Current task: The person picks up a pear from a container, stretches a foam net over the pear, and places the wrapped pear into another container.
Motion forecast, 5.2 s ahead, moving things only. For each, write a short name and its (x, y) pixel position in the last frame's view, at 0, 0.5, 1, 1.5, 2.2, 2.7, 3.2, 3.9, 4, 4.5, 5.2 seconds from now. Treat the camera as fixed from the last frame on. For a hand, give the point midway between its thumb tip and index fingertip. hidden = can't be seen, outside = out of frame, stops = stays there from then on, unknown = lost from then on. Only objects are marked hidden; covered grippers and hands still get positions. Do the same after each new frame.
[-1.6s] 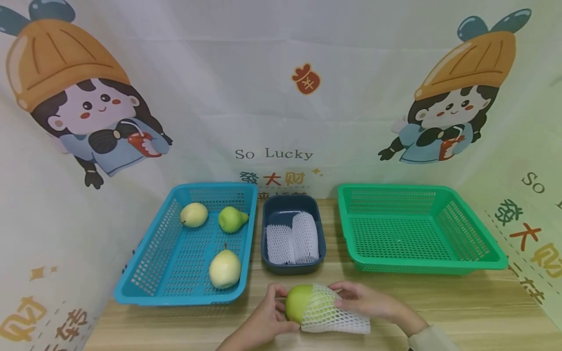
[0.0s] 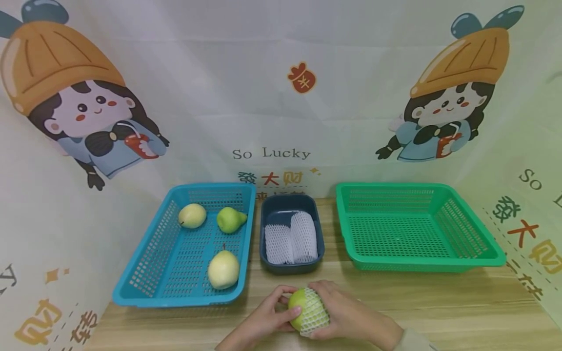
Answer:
green pear: (307, 311) (305, 314) (305, 316) (313, 316) (313, 316) (314, 315) (311, 316) (310, 318) (310, 318) (307, 322) (320, 324)
white foam net: (314, 312) (309, 316) (308, 318) (320, 317) (319, 317) (318, 316) (314, 316) (311, 318) (310, 318) (307, 322) (322, 325)
right hand: (300, 299) (294, 303) (293, 305) (316, 299) (311, 305) (309, 305) (304, 305) (300, 306) (299, 307) (294, 311) (305, 294)

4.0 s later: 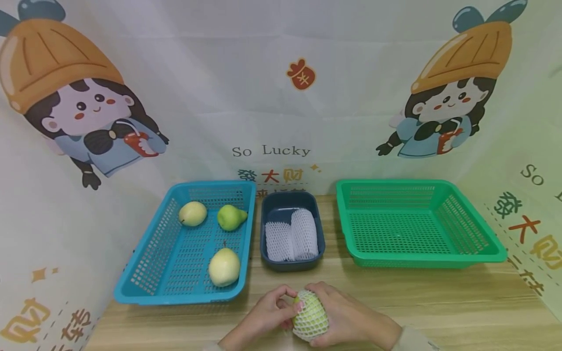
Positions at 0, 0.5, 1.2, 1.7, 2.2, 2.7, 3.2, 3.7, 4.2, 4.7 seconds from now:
green pear: (311, 315) (308, 319) (321, 320) (321, 321) (321, 312) (315, 306) (314, 307) (313, 312) (313, 317) (316, 323)
white foam net: (311, 315) (308, 319) (322, 321) (322, 321) (321, 313) (317, 306) (315, 307) (313, 312) (313, 317) (316, 323)
right hand: (300, 304) (295, 308) (306, 291) (311, 306) (315, 298) (334, 309) (337, 307) (336, 309) (334, 308) (317, 290)

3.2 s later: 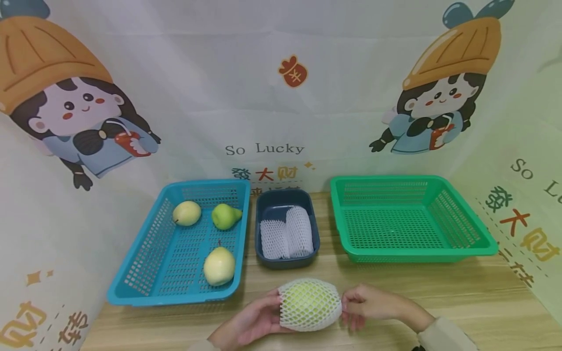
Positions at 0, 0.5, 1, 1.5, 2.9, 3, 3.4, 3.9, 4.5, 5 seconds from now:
green pear: (309, 304) (309, 310) (309, 314) (311, 320) (311, 320) (311, 321) (308, 320) (316, 306) (338, 270) (355, 234)
white foam net: (310, 304) (309, 310) (309, 314) (311, 320) (311, 320) (311, 321) (307, 321) (315, 307) (336, 271) (352, 235)
left hand: (282, 284) (281, 289) (281, 294) (285, 297) (286, 298) (285, 296) (272, 288) (254, 276) (227, 284) (227, 286)
right hand: (332, 304) (331, 306) (329, 305) (312, 287) (314, 298) (314, 298) (308, 297) (316, 285) (335, 253) (350, 220)

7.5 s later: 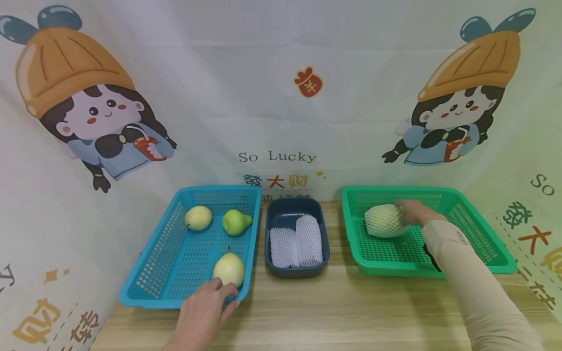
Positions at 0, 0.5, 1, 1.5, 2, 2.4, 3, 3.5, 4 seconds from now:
left hand: (235, 292) (235, 292) (235, 293) (235, 292) (234, 292) (234, 292) (235, 292) (235, 292) (230, 276)
right hand: (382, 211) (389, 216) (393, 213) (384, 207) (368, 216) (351, 232) (315, 261) (304, 262) (301, 261)

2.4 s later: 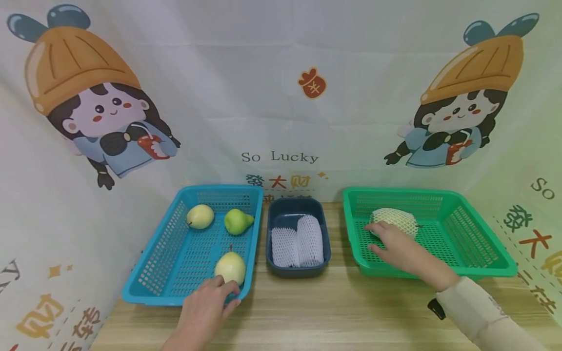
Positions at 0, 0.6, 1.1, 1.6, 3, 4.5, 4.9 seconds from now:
yellow pear: (230, 269) (230, 269) (230, 269) (230, 269) (230, 269) (227, 257) (230, 240)
left hand: (236, 291) (236, 291) (236, 291) (232, 274) (229, 239) (232, 242) (236, 227)
right hand: (352, 232) (316, 261) (305, 262) stops

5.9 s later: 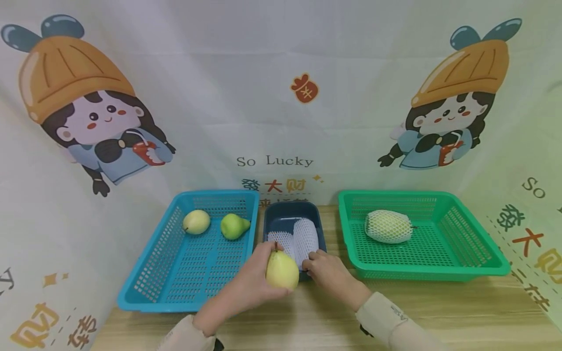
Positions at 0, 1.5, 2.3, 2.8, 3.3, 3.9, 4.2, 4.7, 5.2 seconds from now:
yellow pear: (282, 272) (299, 328) (308, 332) stops
left hand: (280, 263) (297, 317) (305, 318) (300, 306) (286, 286) (287, 267) stops
right hand: (298, 264) (299, 263) (298, 263) (299, 264) (298, 257) (296, 238) stops

